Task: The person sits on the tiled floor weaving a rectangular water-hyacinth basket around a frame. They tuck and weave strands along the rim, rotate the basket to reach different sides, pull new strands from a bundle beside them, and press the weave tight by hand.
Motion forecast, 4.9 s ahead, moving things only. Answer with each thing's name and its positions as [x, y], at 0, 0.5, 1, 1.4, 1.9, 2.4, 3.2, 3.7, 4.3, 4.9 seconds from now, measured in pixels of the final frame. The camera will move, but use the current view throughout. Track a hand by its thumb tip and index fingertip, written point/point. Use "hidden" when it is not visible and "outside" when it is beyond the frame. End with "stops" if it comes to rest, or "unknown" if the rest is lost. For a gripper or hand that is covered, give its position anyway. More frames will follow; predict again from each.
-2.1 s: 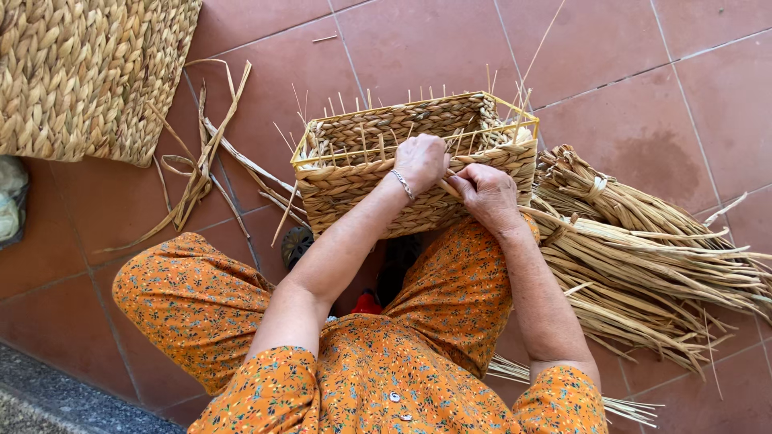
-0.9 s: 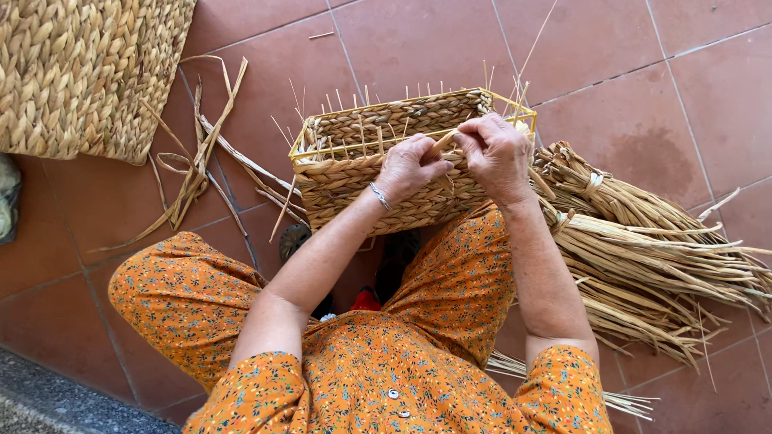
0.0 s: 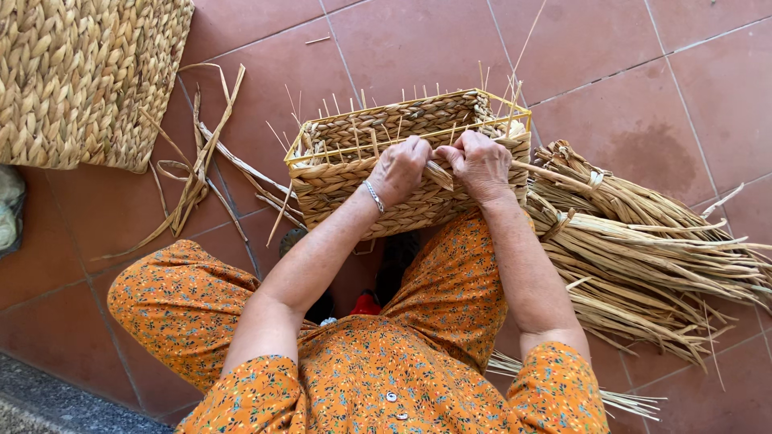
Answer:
rectangular woven basket: [409, 165] [406, 166] [408, 165] [406, 165] [405, 166] [404, 166] [403, 167] [410, 143] [362, 117] [352, 165]
short water-hyacinth weaving strand: [439, 175] [441, 168] [454, 153] [443, 151] [469, 152] [451, 157] [432, 224] stops
left hand: [427, 153]/[422, 155] [430, 139]/[427, 137] [439, 161]/[439, 150] [435, 145]/[429, 141] [447, 162]/[445, 155] [437, 165]/[436, 163] [328, 171]/[317, 154] [319, 177]/[291, 145] [263, 160]/[228, 119] [260, 186]/[229, 154]
right hand: [437, 149]/[458, 151] [441, 186]/[449, 166] [452, 160]/[457, 137] [445, 159]/[448, 155] [458, 172]/[449, 156] [446, 152]/[451, 148] [513, 146]/[525, 135] [507, 144]/[510, 113] [475, 132]/[491, 89] [448, 199]/[477, 163]

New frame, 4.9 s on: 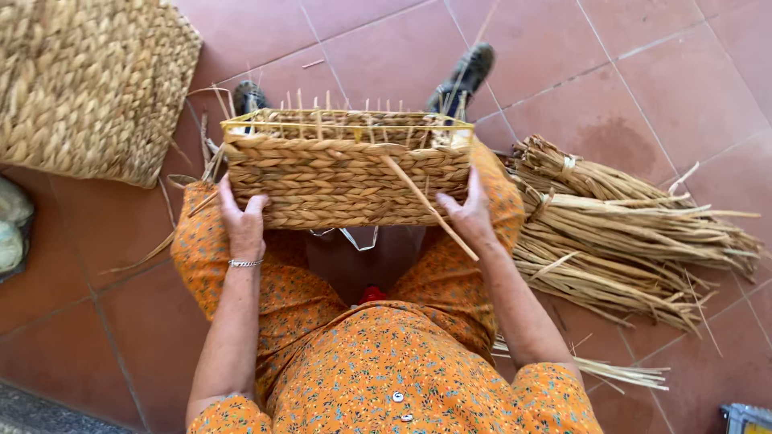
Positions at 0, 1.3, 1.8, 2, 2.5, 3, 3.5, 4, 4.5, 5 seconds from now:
rectangular woven basket: [347, 170] [311, 182] [329, 180] [348, 181] [352, 181] [341, 188] [337, 186] [341, 181] [349, 178] [353, 181]
short water-hyacinth weaving strand: [429, 207] [429, 207] [429, 207] [429, 207] [424, 198] [425, 221] [415, 221] [424, 209] [417, 198] [422, 215]
long water-hyacinth strand: hidden hidden hidden hidden hidden hidden [532, 304] [568, 264] [494, 200] [493, 193]
left hand: [264, 196]/[234, 168] [240, 222]/[206, 204] [257, 216]/[226, 192] [269, 193]/[252, 171] [380, 167]/[376, 155] [358, 179]/[353, 171] [346, 177]/[340, 167] [353, 165]/[353, 161] [371, 171]/[371, 168] [378, 169]/[375, 165]
right hand: [437, 195]/[459, 161] [486, 248]/[490, 240] [520, 199]/[527, 198] [474, 165]/[480, 162] [444, 161]/[447, 162] [525, 264]/[529, 256] [475, 274]/[479, 267] [500, 218]/[503, 213] [390, 159]/[397, 159] [388, 169]/[396, 163]

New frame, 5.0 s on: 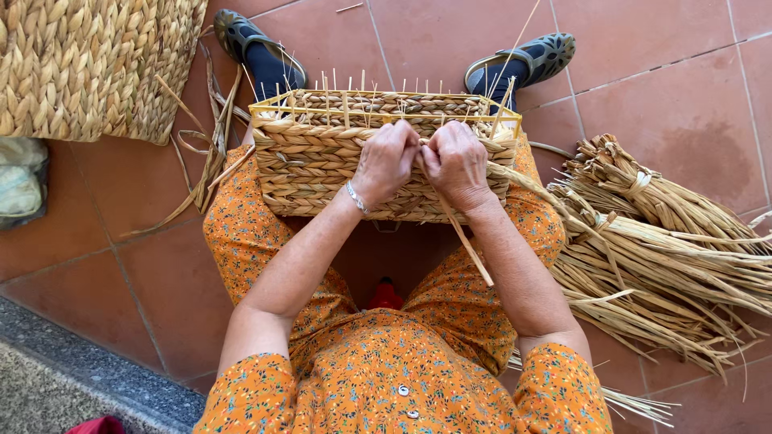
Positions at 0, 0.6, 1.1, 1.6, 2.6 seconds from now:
short water-hyacinth weaving strand: [460, 229] [500, 160] [442, 49] [510, 132] [506, 179]
long water-hyacinth strand: [549, 199] [556, 204] [561, 208] [563, 206] [572, 235]
left hand: [415, 144]/[411, 141] [426, 138]/[435, 120] [427, 129]/[425, 111] [436, 149]/[436, 135] [419, 142]/[417, 139]
right hand: [426, 148]/[438, 144] [441, 155]/[446, 142] [440, 143]/[440, 128] [463, 142]/[463, 129] [627, 226]/[634, 230]

